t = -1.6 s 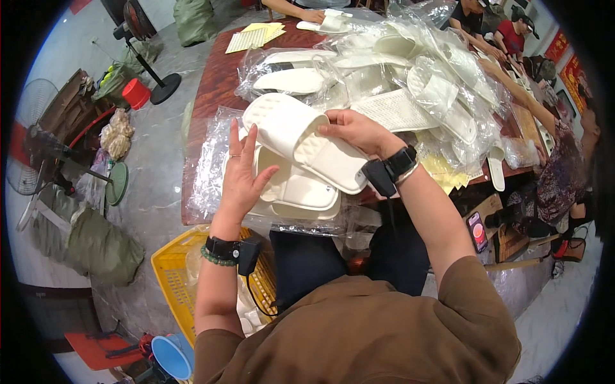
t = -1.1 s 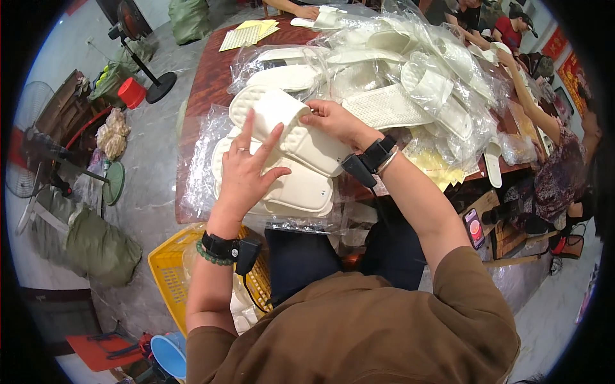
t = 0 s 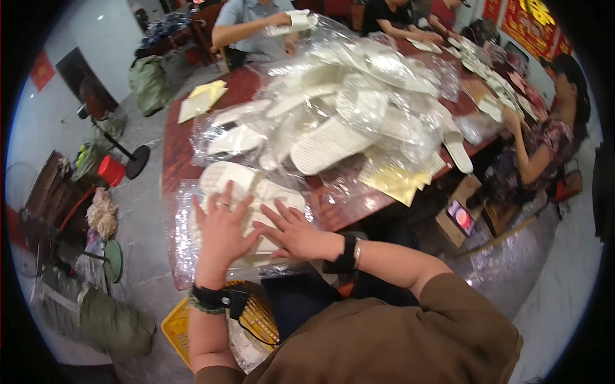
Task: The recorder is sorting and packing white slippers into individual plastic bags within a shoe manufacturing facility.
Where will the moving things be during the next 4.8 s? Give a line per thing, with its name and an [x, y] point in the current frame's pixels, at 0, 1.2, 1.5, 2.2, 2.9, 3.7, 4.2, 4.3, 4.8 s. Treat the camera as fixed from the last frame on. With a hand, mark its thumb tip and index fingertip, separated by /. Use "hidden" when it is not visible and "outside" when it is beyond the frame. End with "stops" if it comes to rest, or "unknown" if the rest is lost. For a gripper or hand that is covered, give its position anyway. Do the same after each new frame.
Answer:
white slipper: [252, 188] [252, 188] [252, 188] [242, 185] [286, 152] [461, 136] [451, 85] stops
white slipper: [258, 236] [258, 236] [258, 236] [255, 233] [273, 220] [448, 123] [441, 86] stops
right hand: [274, 255]/[257, 223] [396, 206]/[392, 193] [383, 206]/[382, 201] [244, 215]/[252, 210] [292, 198]/[277, 184] [467, 123]/[457, 119] [461, 75]/[461, 73] [461, 87]/[459, 85] [393, 115]/[384, 93]

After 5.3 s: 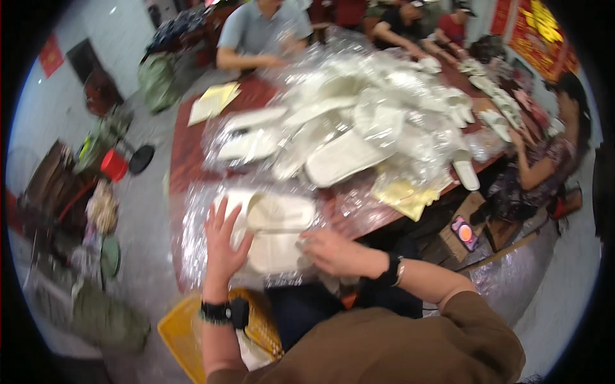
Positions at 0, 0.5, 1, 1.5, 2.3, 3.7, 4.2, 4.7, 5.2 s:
left hand: [248, 236]/[239, 207] [252, 232]/[254, 221] [248, 234]/[251, 222] [249, 232]/[252, 221] [251, 232]/[254, 220] [257, 234]/[256, 223] [257, 235]/[258, 224] unknown
right hand: [315, 260]/[306, 250] [370, 233]/[366, 226] [409, 211]/[405, 202] [383, 192]/[381, 190] [379, 191]/[380, 188] [379, 192]/[379, 189] [380, 193]/[379, 190] [381, 192]/[380, 190] [380, 186]/[379, 184]

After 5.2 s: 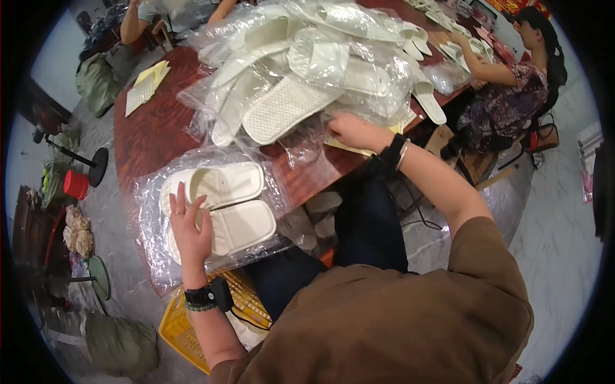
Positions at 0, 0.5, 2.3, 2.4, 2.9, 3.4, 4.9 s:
pair of white slippers: [218, 209] [218, 209] [218, 209] [218, 209] [218, 209] [219, 207] [417, 26]
pair of white slippers: [353, 19] [353, 19] hidden hidden hidden hidden [327, 13]
clear plastic bag: [353, 19] [353, 19] hidden hidden hidden hidden [318, 12]
left hand: [204, 214]/[203, 201] [207, 218]/[207, 205] [213, 212]/[209, 199] [212, 212]/[208, 197] [215, 211]/[209, 197] [155, 233]/[152, 215] [182, 223]/[175, 215]
right hand: [336, 135]/[335, 134] [341, 141]/[339, 138] [248, 223]/[239, 221] [244, 217]/[232, 214] [252, 220]/[235, 209] [212, 211]/[220, 208] [338, 33]/[353, 24]

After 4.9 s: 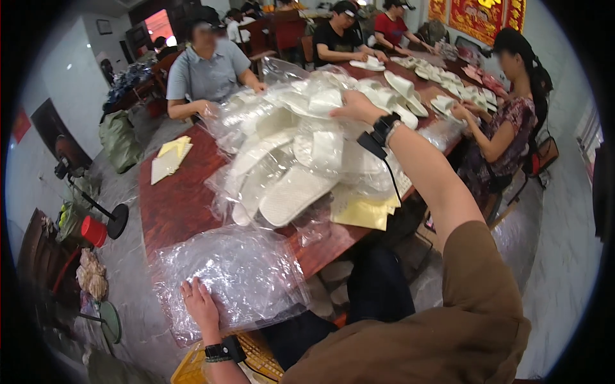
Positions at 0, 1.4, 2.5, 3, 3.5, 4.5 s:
pair of white slippers: [317, 101] [228, 277] [215, 279] [213, 275] [215, 286] [271, 266]
clear plastic bag: [309, 101] [245, 272] [227, 274] [221, 272] [219, 281] [215, 283]
left hand: [202, 288]/[195, 280] [184, 300]/[172, 284] [178, 301]/[170, 286] [171, 302]/[166, 286] [159, 314]/[160, 290] [211, 289]/[185, 273]
right hand: [330, 116]/[343, 104] [281, 275]/[294, 271] [229, 283]/[217, 264] [219, 268]/[222, 256] [227, 280]/[224, 275] [278, 266]/[268, 259]

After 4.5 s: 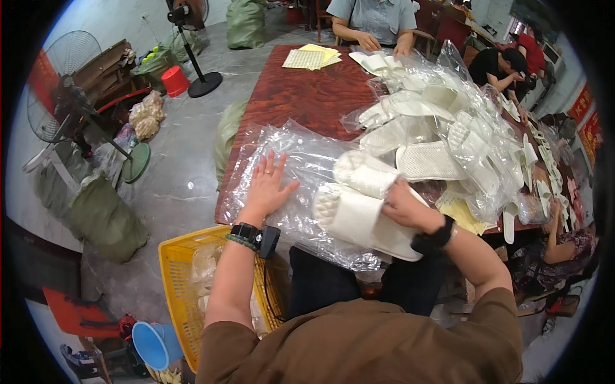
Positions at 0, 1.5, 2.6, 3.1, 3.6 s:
pair of white slippers: [370, 204] [325, 199] stops
clear plastic bag: [298, 182] [317, 193] stops
left hand: [297, 185]/[283, 154] [315, 184]/[314, 156] [313, 183]/[312, 156] unknown
right hand: [377, 208]/[371, 197] [383, 205]/[379, 195] [373, 221]/[373, 216] [353, 193]/[354, 190] [352, 198]/[349, 188]

